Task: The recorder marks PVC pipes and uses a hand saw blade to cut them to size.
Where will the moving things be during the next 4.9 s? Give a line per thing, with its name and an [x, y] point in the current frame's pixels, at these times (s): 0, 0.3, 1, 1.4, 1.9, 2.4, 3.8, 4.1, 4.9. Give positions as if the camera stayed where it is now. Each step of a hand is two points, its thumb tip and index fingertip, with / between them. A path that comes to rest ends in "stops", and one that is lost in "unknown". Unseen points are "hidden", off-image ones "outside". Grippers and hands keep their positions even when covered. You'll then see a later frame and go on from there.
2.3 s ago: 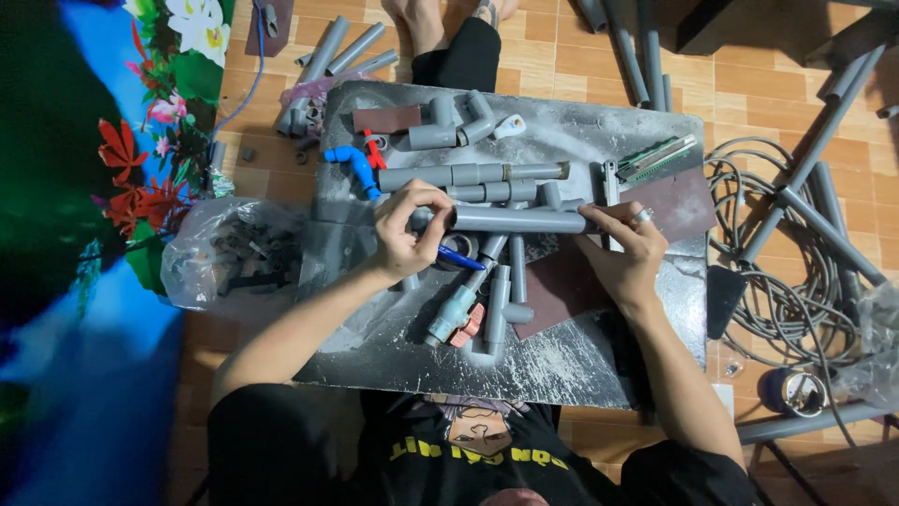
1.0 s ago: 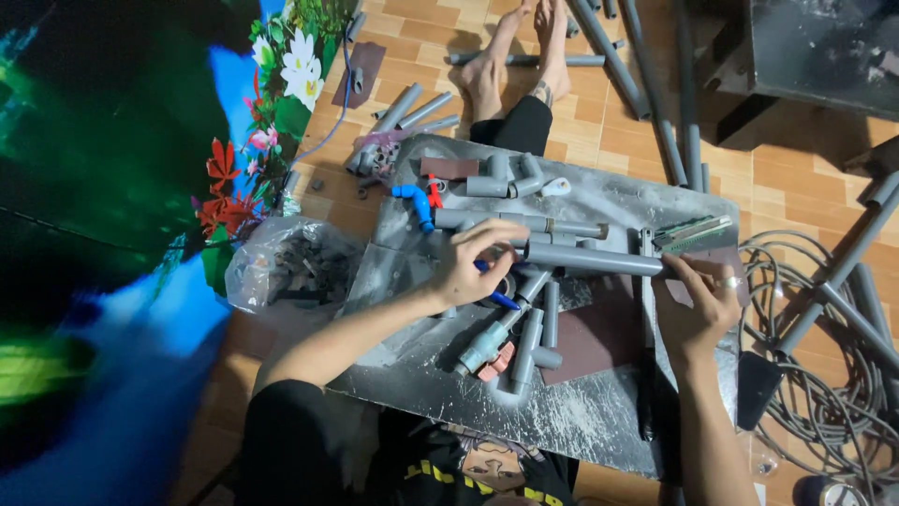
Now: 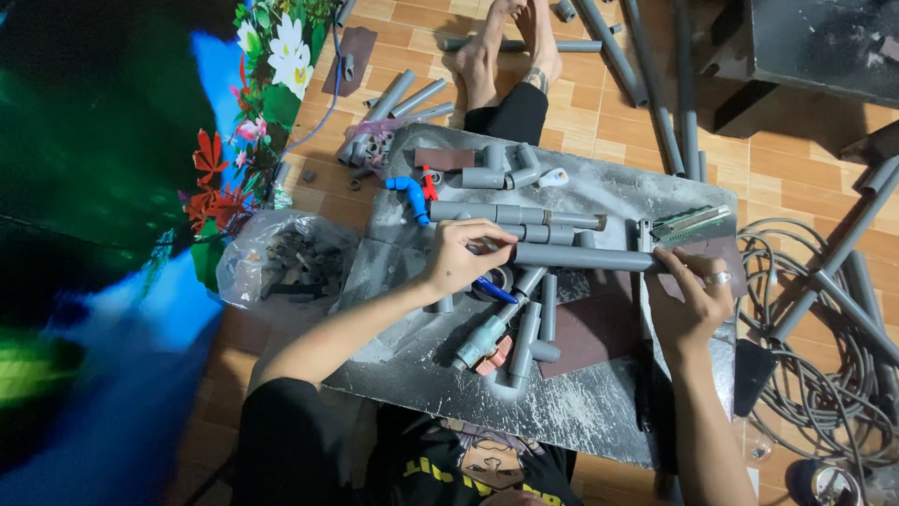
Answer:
straight grey PVC pipe: [583, 257] [584, 256] [584, 258] [589, 263] [585, 259] [583, 256] [566, 257] [564, 254] [572, 248]
left hand: [508, 247]/[514, 237] [508, 246]/[513, 236] [509, 252]/[513, 242] [510, 257]/[515, 249] [507, 255]/[514, 247] [519, 265]/[517, 255] [509, 254]/[504, 247] [508, 259]/[507, 255] [513, 233]/[515, 233]
right hand: [653, 265]/[662, 249] [653, 266]/[660, 250] [653, 266]/[663, 252] [664, 264]/[671, 252] [655, 266]/[666, 249] [642, 267]/[651, 244] [621, 283]/[623, 253] [628, 277]/[632, 246] [617, 244]/[623, 231]

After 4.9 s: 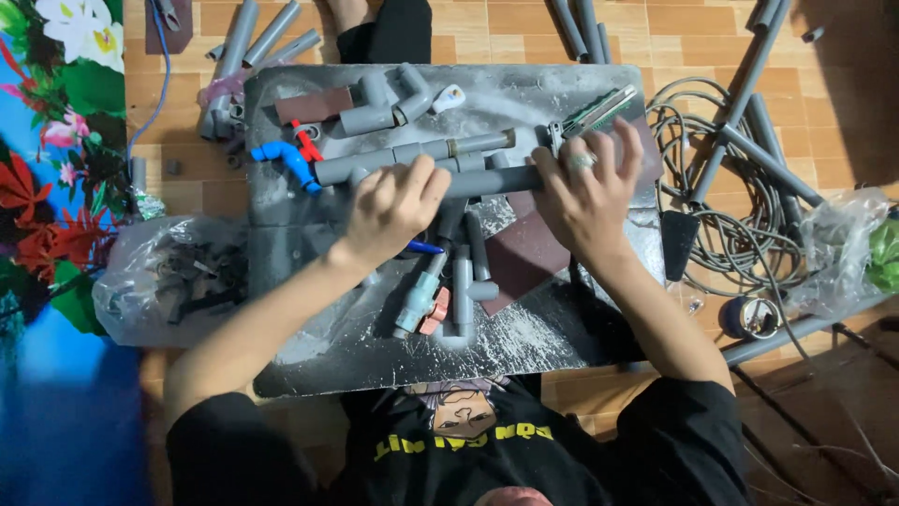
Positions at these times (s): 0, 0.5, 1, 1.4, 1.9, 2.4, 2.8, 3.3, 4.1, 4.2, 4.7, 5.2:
straight grey PVC pipe: [492, 181] [480, 163] [482, 164] [472, 171] [469, 160] [472, 169] [481, 177] [517, 173] stops
hand saw blade with black handle: [576, 267] [576, 267] hidden hidden hidden hidden hidden [590, 217] [563, 200] [536, 211] [531, 206] [518, 187]
left hand: [426, 181]/[426, 180] [441, 160]/[445, 152] [457, 180]/[459, 156] [451, 176]/[450, 174] [446, 164]/[441, 150] [446, 175]/[444, 168] [465, 192]/[464, 145] [488, 194]/[485, 160] [491, 201]/[479, 173] [490, 198]/[475, 175] [491, 201]/[481, 174] [490, 200]/[483, 174]
right hand: [536, 164]/[539, 149] [501, 149]/[514, 139] [479, 145]/[493, 148] [479, 133]/[489, 152] [489, 167]/[498, 159] [494, 181]/[501, 155] [501, 193]/[504, 157] [590, 282]/[606, 270] [579, 272]/[583, 272] [561, 277]/[568, 278] [553, 266]/[565, 284] [539, 251]/[552, 267]

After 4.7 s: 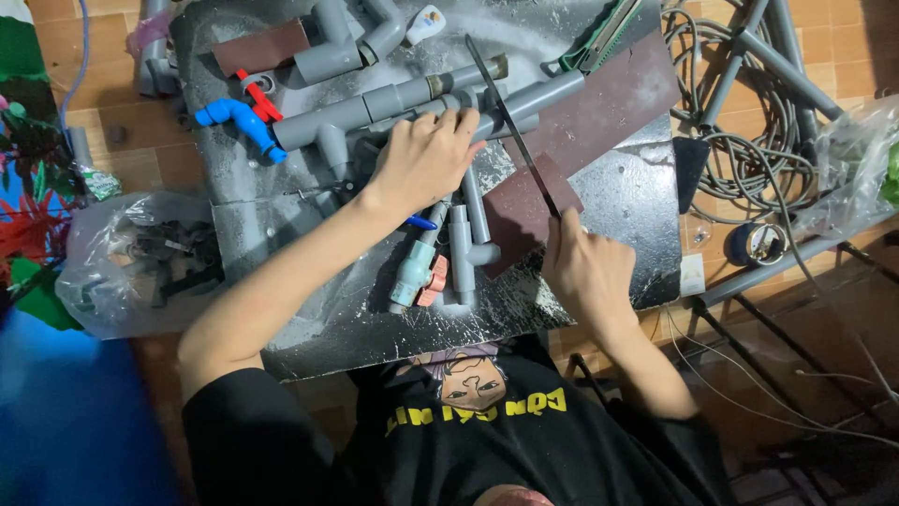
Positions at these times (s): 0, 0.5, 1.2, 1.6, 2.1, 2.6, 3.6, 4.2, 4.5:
straight grey PVC pipe: [513, 107] [510, 107] [515, 112] [518, 106] [518, 109] [511, 98] [515, 106] [497, 95] [486, 91]
hand saw blade with black handle: [527, 157] [509, 133] [509, 128] [508, 121] [508, 118] [530, 159] [510, 137] [486, 109] [487, 104]
left hand: [479, 146]/[465, 115] [477, 146]/[468, 115] [479, 149]/[469, 120] [479, 148]/[469, 119] [481, 146]/[466, 124] [476, 143]/[463, 113] [478, 147]/[461, 122] [460, 135]/[443, 109] [456, 133]/[441, 106]
right hand: [550, 219]/[563, 238] [534, 203]/[549, 220] [530, 186]/[547, 199] [528, 179]/[543, 187] [532, 187]/[546, 192] [553, 219]/[569, 222] [524, 177]/[540, 188] [504, 161]/[520, 170] [510, 164]/[525, 176]

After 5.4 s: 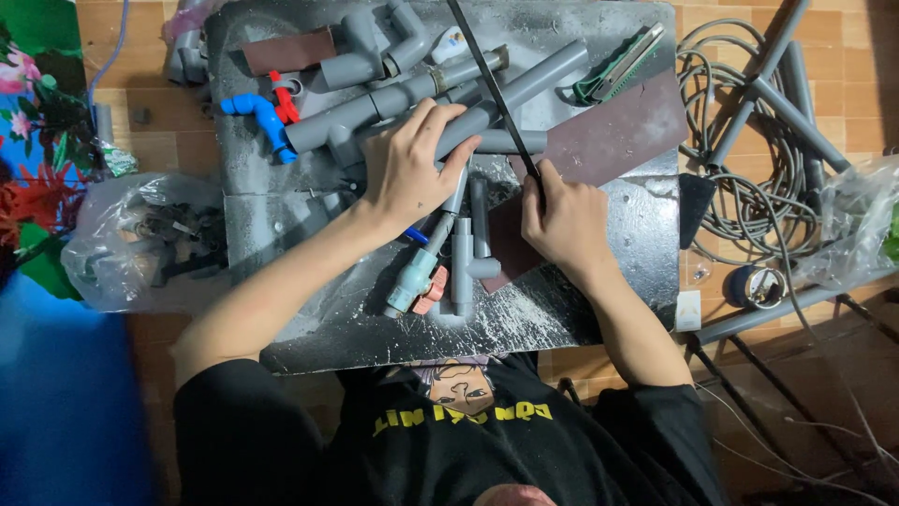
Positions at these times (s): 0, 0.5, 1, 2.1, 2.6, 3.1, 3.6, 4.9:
straight grey PVC pipe: [513, 96] [515, 97] [523, 95] [521, 93] [520, 86] [543, 103] [546, 126] [553, 120]
hand saw blade with black handle: [507, 118] [509, 115] [523, 115] [505, 118] [513, 130] [521, 129] [522, 130] [564, 121]
left hand: [476, 137]/[459, 114] [479, 138]/[462, 116] [478, 136]/[462, 117] [474, 144]/[464, 112] [468, 142]/[465, 104] [478, 148]/[480, 115] [489, 166]/[489, 128] [476, 152]/[468, 108]
right hand: [529, 181]/[541, 187] [527, 183]/[543, 190] [535, 172]/[544, 177] [527, 179]/[533, 167] [520, 178]/[527, 169] [517, 180]/[529, 129] [530, 175]/[522, 117] [566, 144]/[552, 101]

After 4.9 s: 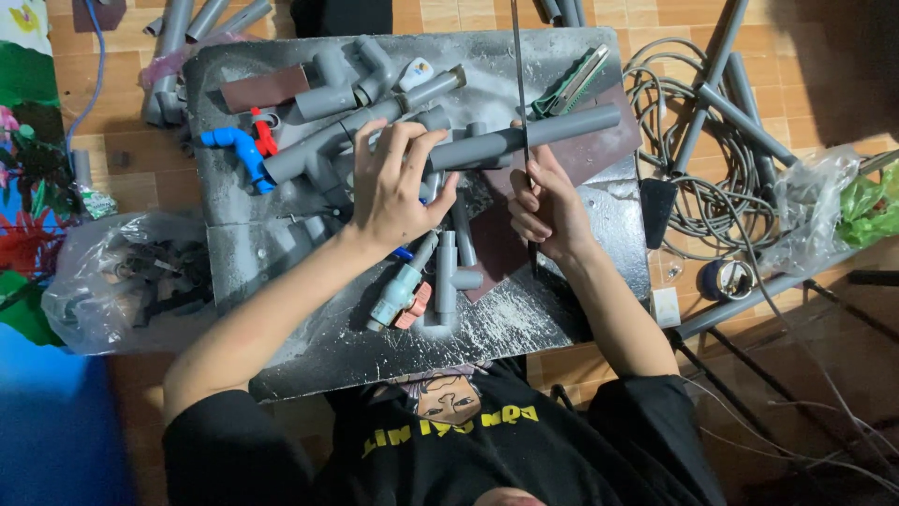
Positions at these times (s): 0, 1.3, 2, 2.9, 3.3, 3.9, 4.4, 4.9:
straight grey PVC pipe: [520, 138] [554, 141] [532, 148] [512, 144] [492, 139] [507, 161] stops
hand saw blade with black handle: [525, 138] [534, 156] [518, 154] [505, 154] [493, 158] stops
left hand: [451, 172]/[440, 132] [459, 168]/[447, 137] [448, 164]/[439, 141] [437, 169]/[428, 143] [422, 171]/[411, 142] [457, 162]/[469, 136] [397, 98]/[412, 124] [346, 74]/[447, 80]
right hand: [535, 160]/[519, 121] [517, 176]/[508, 126] [503, 187]/[496, 149] [495, 186]/[504, 161] [540, 177]/[527, 147] [521, 178]/[513, 157] [452, 169]/[447, 123] [445, 99]/[431, 19]

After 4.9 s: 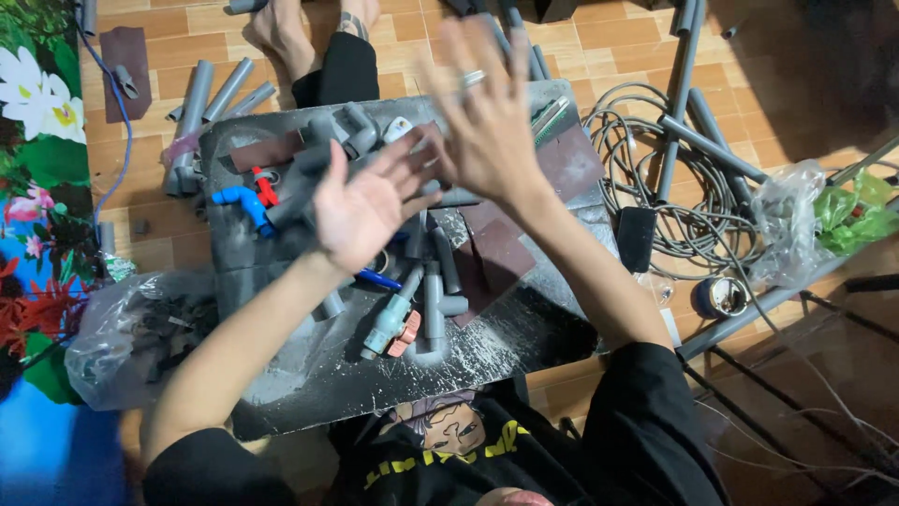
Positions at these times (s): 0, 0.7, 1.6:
left hand: [334, 136]/[418, 134] [396, 179]/[441, 176] [142, 204]/[148, 177]
right hand: [417, 149]/[399, 89] [354, 297]/[306, 254] [718, 148]/[713, 152]

